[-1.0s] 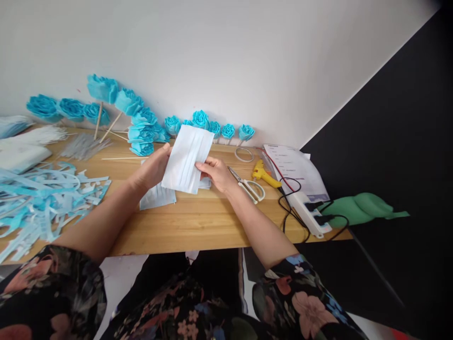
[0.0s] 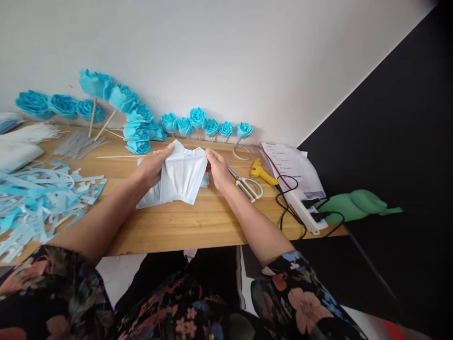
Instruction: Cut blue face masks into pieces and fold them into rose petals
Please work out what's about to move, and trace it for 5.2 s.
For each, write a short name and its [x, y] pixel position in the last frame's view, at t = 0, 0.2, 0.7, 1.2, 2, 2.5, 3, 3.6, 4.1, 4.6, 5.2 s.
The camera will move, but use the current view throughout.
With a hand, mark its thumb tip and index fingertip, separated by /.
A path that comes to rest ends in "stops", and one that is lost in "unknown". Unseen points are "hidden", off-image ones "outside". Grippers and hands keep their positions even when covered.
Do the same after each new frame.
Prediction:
pale blue face mask: [183, 173] [183, 170] [182, 175] [184, 177] [190, 163] [183, 157] [190, 161] [188, 158] [183, 145] [182, 143] [190, 146]
left hand: [176, 144]/[181, 153] [174, 144]/[179, 153] [183, 153]/[186, 157] [185, 158]/[183, 160] [187, 157]/[190, 159] [183, 156]/[183, 150] [187, 157]/[189, 157] [172, 145]/[167, 154] [184, 155]/[185, 158] [189, 163]/[185, 153] [183, 153]/[178, 165]
right hand: [206, 146]/[204, 161] [206, 145]/[201, 158] [194, 156]/[198, 168] [199, 152]/[202, 169] [196, 154]/[196, 159] [198, 152]/[201, 165] [193, 158]/[193, 160] [201, 151]/[200, 159] [194, 155]/[198, 163] [200, 151]/[203, 164] [199, 151]/[199, 160]

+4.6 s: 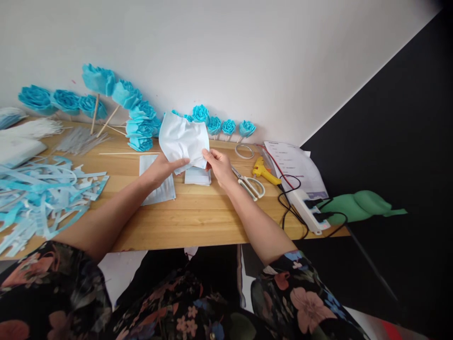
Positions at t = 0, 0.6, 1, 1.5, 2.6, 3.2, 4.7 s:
pale blue face mask: [185, 141] [193, 144] [192, 148] [192, 149] [192, 154] [189, 157] [193, 156]
left hand: [191, 160]/[188, 150] [186, 151]/[180, 162] [183, 148]/[179, 159] [181, 150]/[171, 163] [195, 161]/[191, 170] [192, 165]/[189, 176] [190, 159]/[182, 173]
right hand: [203, 148]/[206, 162] [202, 149]/[201, 158] [203, 148]/[203, 155] [200, 151]/[204, 158] [193, 157]/[197, 163] [195, 160]/[200, 173] [197, 154]/[194, 162]

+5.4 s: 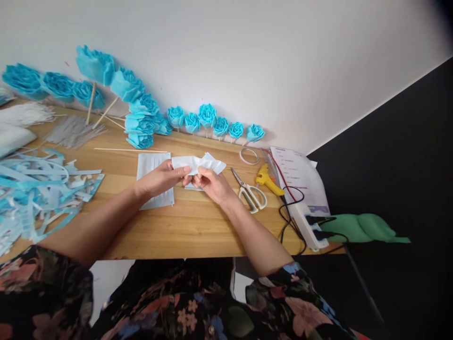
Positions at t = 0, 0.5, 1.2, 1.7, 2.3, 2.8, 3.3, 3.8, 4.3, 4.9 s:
pale blue face mask: [197, 165] [197, 163] [190, 146] [198, 172] [188, 155] [189, 157] [198, 149] [197, 150] [196, 150] [192, 151]
left hand: [193, 168]/[185, 185] [193, 167]/[189, 178] [180, 149]/[182, 153] [193, 168]/[185, 175] [165, 136]/[161, 148] [165, 138]/[161, 148] [166, 135]/[171, 143] [174, 147]/[168, 143] [164, 134]/[169, 140] [168, 143]/[164, 133]
right hand: [198, 167]/[200, 183] [203, 161]/[202, 175] [201, 161]/[201, 154] [214, 154]/[213, 154] [212, 153]/[211, 154] [219, 151]/[222, 164] [227, 148]/[227, 162] [225, 149]/[227, 164] stops

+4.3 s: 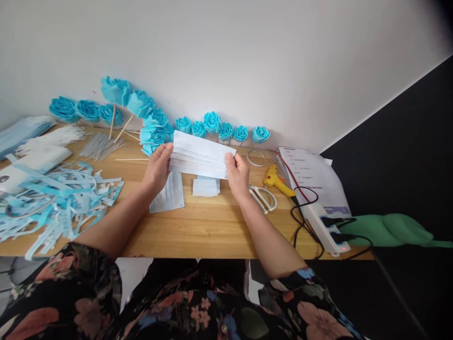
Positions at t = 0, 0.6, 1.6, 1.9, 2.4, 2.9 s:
pale blue face mask: [202, 156] [199, 156] [198, 149] [190, 150] [186, 161] [196, 195]
left hand: [173, 144]/[177, 148] [176, 151]/[173, 142] [173, 144]/[182, 143] [183, 151]/[190, 146] [191, 163]/[193, 156] [200, 194]/[201, 190]
right hand: [228, 153]/[233, 167] [227, 153]/[233, 168] [226, 154]/[222, 161] [213, 159]/[213, 157] [217, 158]/[206, 161] [212, 166]/[207, 160]

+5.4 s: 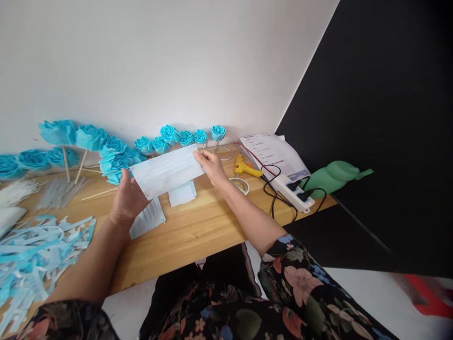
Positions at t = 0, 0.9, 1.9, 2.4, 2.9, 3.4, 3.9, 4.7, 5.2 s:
pale blue face mask: [168, 171] [171, 206] [169, 200] [168, 205] [172, 210] [179, 179] [177, 169] [173, 175] [173, 175]
white-handled scissors: [233, 182] [233, 182] [229, 163] [216, 178] [216, 185] stops
left hand: [140, 167]/[158, 168] [180, 195]/[176, 196] [174, 186]/[172, 187] [175, 190]/[174, 190] [181, 197]/[182, 196] [174, 189]/[173, 190] [156, 174]/[154, 183] [159, 173]/[158, 173] [156, 173]/[157, 177]
right hand: [193, 153]/[196, 162] [180, 168]/[181, 176] [224, 176]/[225, 159] [215, 184]/[217, 172] [186, 172]/[189, 183] [194, 152]/[198, 161] [202, 153]/[206, 163] [198, 157]/[204, 169] [197, 158]/[206, 170]

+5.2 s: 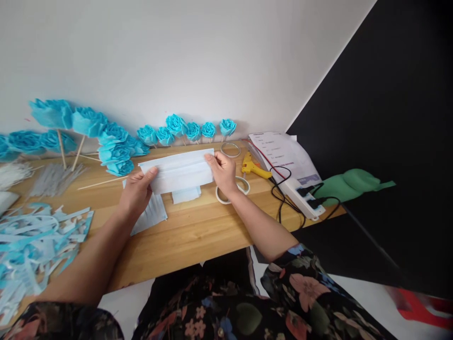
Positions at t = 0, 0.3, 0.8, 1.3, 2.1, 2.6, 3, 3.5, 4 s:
pale blue face mask: [178, 171] [177, 169] [178, 173] [177, 172] [175, 210] [177, 200] [176, 199] [172, 198] [172, 193]
white-handled scissors: [225, 183] [225, 183] [225, 183] [225, 183] [225, 183] [224, 184] [225, 180] [222, 191] [213, 191]
left hand: [161, 167]/[160, 171] [159, 167]/[161, 167] [164, 171]/[164, 170] [165, 170]/[165, 170] [187, 205]/[184, 204] [185, 194]/[182, 186] [184, 193]/[182, 185] [178, 190]/[178, 183] [180, 186]/[180, 179]
right hand: [206, 154]/[214, 167] [210, 151]/[210, 165] [199, 159]/[208, 170] [203, 156]/[210, 168] [181, 183]/[200, 186] [222, 181]/[229, 178] [223, 185]/[226, 168] [234, 192]/[217, 183] [213, 192]/[205, 182]

